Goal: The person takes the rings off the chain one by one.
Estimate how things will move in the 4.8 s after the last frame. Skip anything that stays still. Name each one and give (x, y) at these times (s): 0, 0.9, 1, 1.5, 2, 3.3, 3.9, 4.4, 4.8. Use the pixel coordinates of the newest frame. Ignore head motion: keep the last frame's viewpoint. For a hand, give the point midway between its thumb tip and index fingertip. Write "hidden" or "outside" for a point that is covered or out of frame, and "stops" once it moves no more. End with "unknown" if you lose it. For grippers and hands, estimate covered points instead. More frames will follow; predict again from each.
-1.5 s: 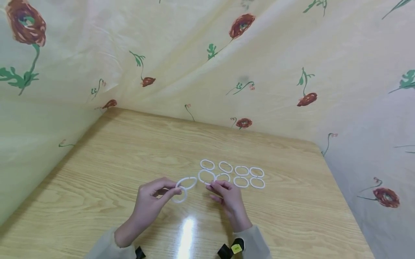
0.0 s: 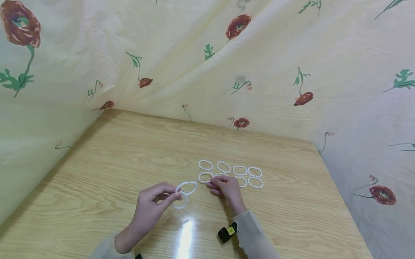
white plastic oval ring: (186, 188) (187, 190) (187, 190) (185, 180) (187, 174) (198, 173) (201, 174) (204, 176) (205, 177)
white plastic oval ring: (180, 200) (181, 202) (181, 202) (179, 192) (181, 186) (187, 184) (185, 179) (186, 175) (188, 175)
left hand: (186, 195) (187, 197) (188, 196) (185, 185) (187, 177) (204, 184) (198, 184) (195, 182) (195, 182)
right hand: (217, 179) (222, 181) (222, 180) (211, 180) (200, 179) (211, 175) (215, 175) (217, 176) (218, 177)

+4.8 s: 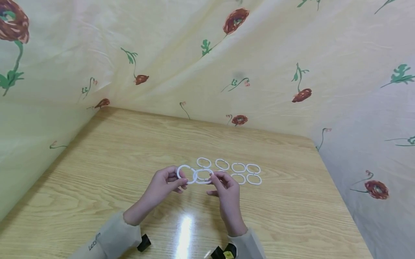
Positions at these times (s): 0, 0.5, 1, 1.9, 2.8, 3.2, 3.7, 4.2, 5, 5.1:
white plastic oval ring: (203, 176) (203, 179) (201, 180) (201, 178) (202, 180) (202, 180) (204, 181) (205, 181) (211, 184) (212, 184)
white plastic oval ring: (187, 174) (189, 176) (190, 178) (191, 181) (192, 183) (191, 183) (190, 183) (188, 180) (186, 165) (186, 164)
left hand: (193, 180) (195, 179) (195, 178) (195, 180) (197, 182) (196, 182) (195, 181) (193, 179) (191, 165) (191, 163)
right hand: (217, 175) (216, 177) (214, 177) (211, 179) (213, 180) (214, 180) (214, 180) (215, 180) (223, 183) (225, 183)

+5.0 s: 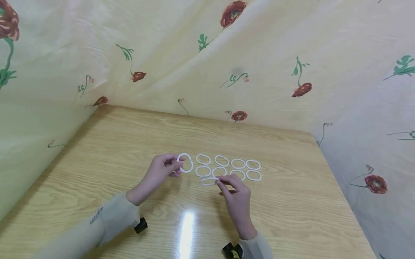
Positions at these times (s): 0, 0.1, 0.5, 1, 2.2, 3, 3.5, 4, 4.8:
white plastic oval ring: (209, 181) (211, 182) (213, 184) (214, 186) (216, 184) (213, 182) (205, 174) (196, 170) (188, 169)
white plastic oval ring: (185, 163) (185, 161) (186, 156) stops
left hand: (189, 163) (190, 161) (190, 154) (191, 153) (194, 158) (191, 161) (190, 159) (184, 159) (180, 159)
right hand: (222, 180) (224, 180) (226, 183) (226, 185) (228, 184) (225, 181) (218, 175) (207, 169) (198, 167)

